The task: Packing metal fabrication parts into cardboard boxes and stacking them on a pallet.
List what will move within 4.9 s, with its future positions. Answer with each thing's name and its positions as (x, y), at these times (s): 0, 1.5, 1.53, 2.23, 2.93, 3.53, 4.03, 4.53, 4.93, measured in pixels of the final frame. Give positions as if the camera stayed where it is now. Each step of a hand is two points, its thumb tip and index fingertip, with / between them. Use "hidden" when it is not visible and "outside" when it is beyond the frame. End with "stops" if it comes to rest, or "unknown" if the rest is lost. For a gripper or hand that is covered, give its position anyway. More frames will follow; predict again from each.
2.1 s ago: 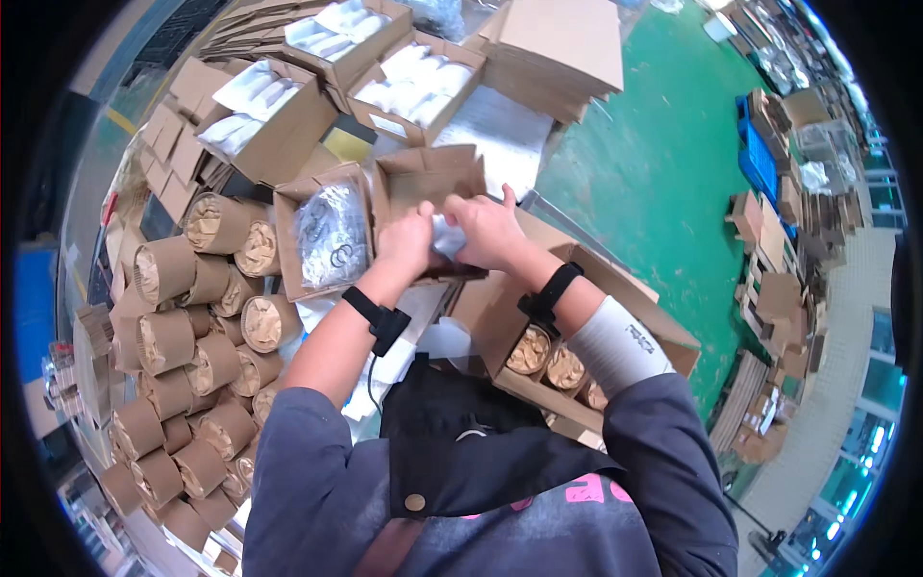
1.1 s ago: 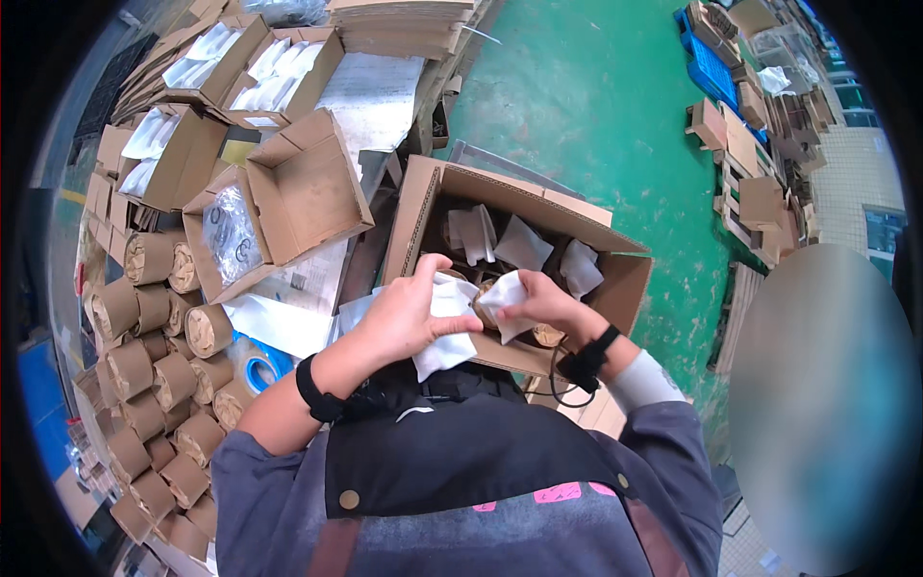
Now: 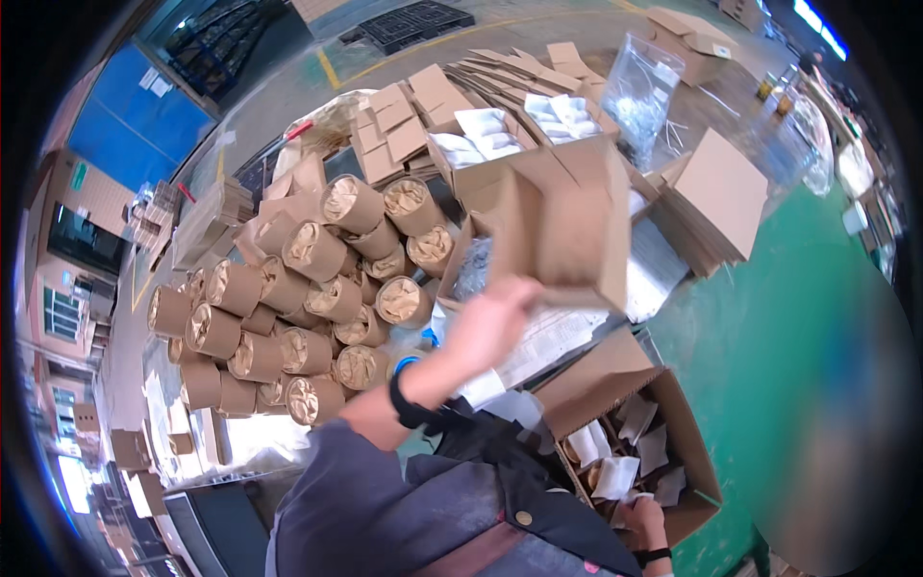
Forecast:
white paper packet: (639, 503) hidden hidden hidden hidden hidden hidden (626, 519) (626, 519)
long white label strip: (483, 389) (483, 389) (483, 389) (483, 389) (458, 379) (451, 427) (484, 456) (461, 436) (434, 426)
left hand: (523, 306)/(533, 291) (551, 483)/(567, 469) (544, 478)/(556, 462) (439, 387)/(430, 380) (428, 339)/(462, 341) (448, 445)/(442, 405) (447, 441)/(506, 455) (437, 431)/(450, 412) (422, 439)/(421, 399)
right hand: (620, 509)/(635, 510) (626, 408)/(638, 403) (629, 407)/(640, 402) (629, 421)/(644, 396) (499, 424)/(507, 369) (493, 475)/(499, 408) (528, 486)/(525, 471) (593, 443)/(593, 432) (590, 445)/(604, 428)

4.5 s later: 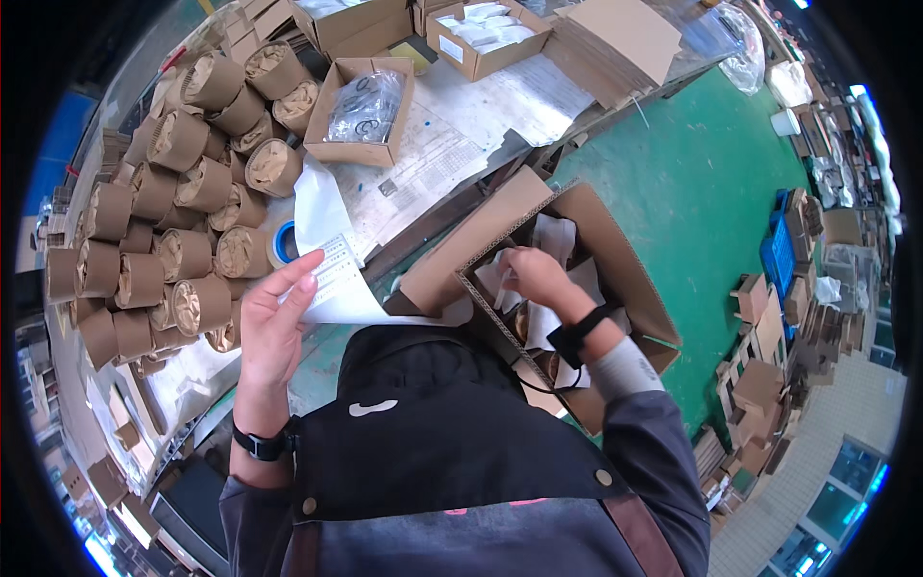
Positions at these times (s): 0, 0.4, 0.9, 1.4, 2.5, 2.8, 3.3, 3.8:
long white label strip: (335, 281) (305, 279) (390, 281) (368, 283) (385, 298) (397, 303) (391, 299) (380, 296)
left hand: (305, 282)/(319, 259) (293, 299)/(285, 252) (358, 297)/(403, 293) (368, 314)/(363, 274) (369, 302)/(389, 289) (420, 347)/(408, 290) (358, 305)/(403, 298) (371, 305)/(386, 284)
right hand: (511, 286)/(507, 273) (504, 280)/(516, 256) (449, 316)/(434, 292) (552, 246)/(560, 223) (553, 323)/(556, 301) (486, 328)/(486, 266) (455, 339)/(442, 329) (589, 294)/(596, 271)

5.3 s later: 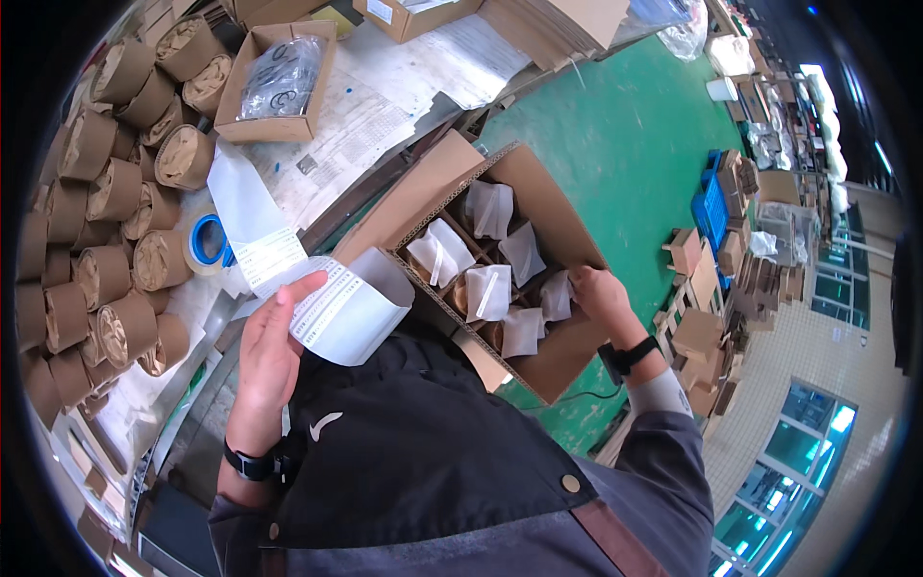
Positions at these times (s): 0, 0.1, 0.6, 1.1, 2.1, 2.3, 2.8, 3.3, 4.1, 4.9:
long white label strip: (325, 296) (323, 296) (320, 290) (318, 300) (287, 210) stops
small cardboard box of bagged rings: (277, 82) (277, 82) (277, 82) (277, 82) (277, 82) (277, 82) (291, 81) (302, 79) (300, 70) (300, 70)
bunch of clear bags with black rings: hidden hidden hidden hidden hidden hidden (318, 53) (309, 71) (478, 208) (454, 238)
left hand: (278, 285)/(321, 277) (278, 287)/(319, 278) (349, 336)/(332, 276) (276, 295)/(317, 279) (289, 77)/(279, 43) (313, 65)/(298, 26) (345, 43)/(317, 65) (341, 48)/(330, 64) (456, 187)/(455, 182) (468, 245)/(468, 221)
right hand: (579, 297)/(580, 280) (581, 302)/(584, 283) (445, 289)/(430, 234) (416, 307)/(408, 298) (536, 318)/(548, 306) (537, 347)/(549, 335) (495, 376)/(508, 365) (515, 365)/(528, 348) (514, 253)/(516, 224) (499, 245)/(500, 241)

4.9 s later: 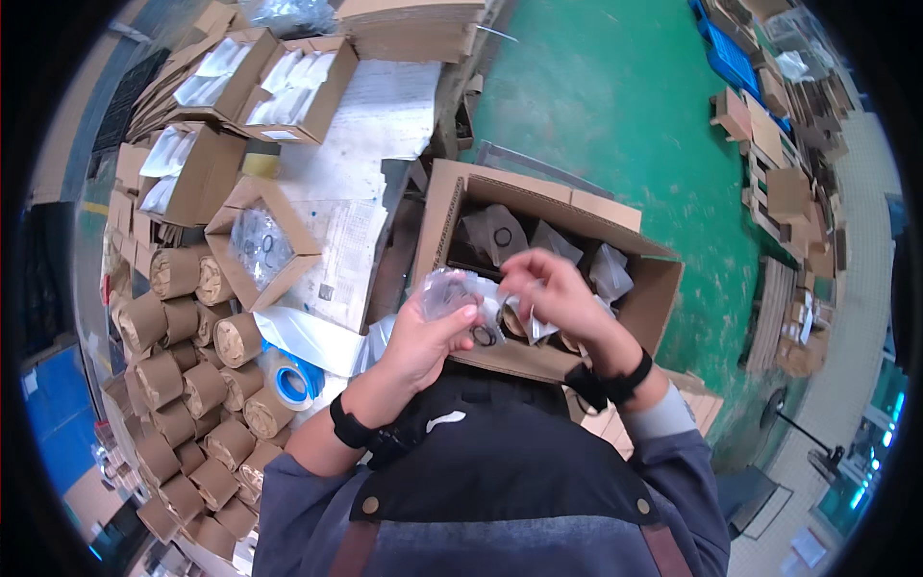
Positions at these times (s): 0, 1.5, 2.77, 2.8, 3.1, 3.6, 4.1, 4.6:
bunch of clear bags with black rings: (461, 304) (507, 325) (373, 289) (375, 291) (314, 266) hidden hidden hidden
clear bag with black ring: hidden (522, 320) hidden hidden hidden hidden (593, 330) (593, 330)
clear bag with black ring: hidden hidden hidden hidden (489, 282) (478, 291) (472, 304) (472, 304)
left hand: (474, 307)/(469, 277) (511, 330)/(517, 309) (359, 273)/(386, 278) (365, 275)/(392, 281) (310, 253)/(327, 247) (306, 168)/(298, 140) (445, 26)/(443, 6) (416, 24)/(421, 12)
right hand: (512, 279)/(515, 269) (547, 326)/(552, 316) (429, 294)/(422, 250) (436, 299)/(425, 256) (484, 285)/(486, 275) (486, 303)/(486, 298) (620, 362)/(628, 342) (628, 349)/(634, 329)

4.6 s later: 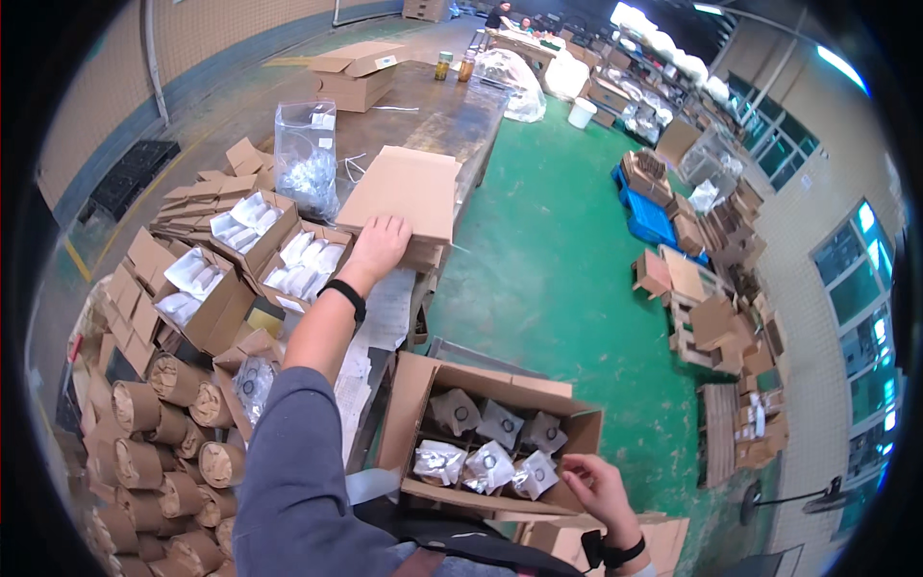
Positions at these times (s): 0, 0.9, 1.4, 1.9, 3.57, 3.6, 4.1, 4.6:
large cardboard carton: (499, 440) (499, 440) (499, 440) (499, 440) (488, 444) (488, 443) (482, 449) (499, 450)
flat cardboard sheet: (404, 192) (549, 425) (499, 456) (494, 455) hidden hidden hidden hidden
left hand: (400, 242)/(404, 232) (443, 454)/(469, 390) (472, 455)/(477, 421) (457, 475)/(460, 455) (473, 430)/(475, 403) (473, 431)/(476, 405) (432, 437)/(412, 426) (448, 440)/(422, 429)
right hand: (564, 474)/(566, 459) (647, 437)/(649, 400) (525, 495)/(518, 453) (563, 466)/(555, 446) (498, 441)/(497, 412) (501, 448)/(500, 418) (512, 455)/(505, 432) (475, 476)/(463, 462)

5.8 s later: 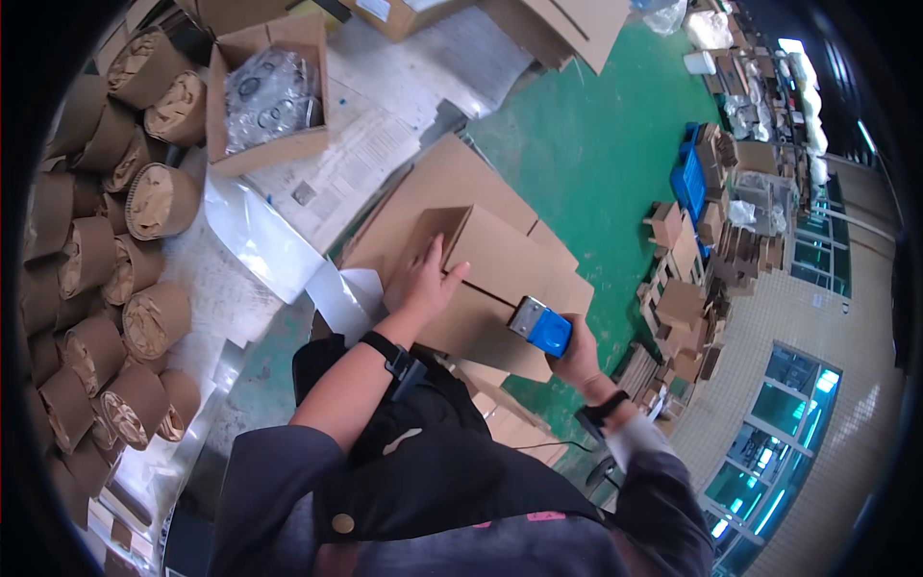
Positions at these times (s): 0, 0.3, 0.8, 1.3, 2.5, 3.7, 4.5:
large cardboard carton: (498, 293) (500, 292) (500, 292) (500, 292) (483, 305) (513, 307) (523, 303)
blue tape dispenser: (542, 327) (545, 336) (540, 334) (508, 317) (482, 306) (603, 350) (557, 323)
left hand: (465, 266)/(435, 236) (480, 271)/(462, 236) (505, 298)/(507, 303) (449, 262)/(449, 264) (495, 249)/(498, 261) (549, 298)/(547, 266) (536, 350)/(524, 329)
right hand: (555, 345)/(566, 317) (546, 350)/(558, 325) (544, 346)/(557, 323) (524, 332)/(536, 301) (498, 304)/(502, 312) (593, 355)/(591, 354) (536, 337)/(529, 330)

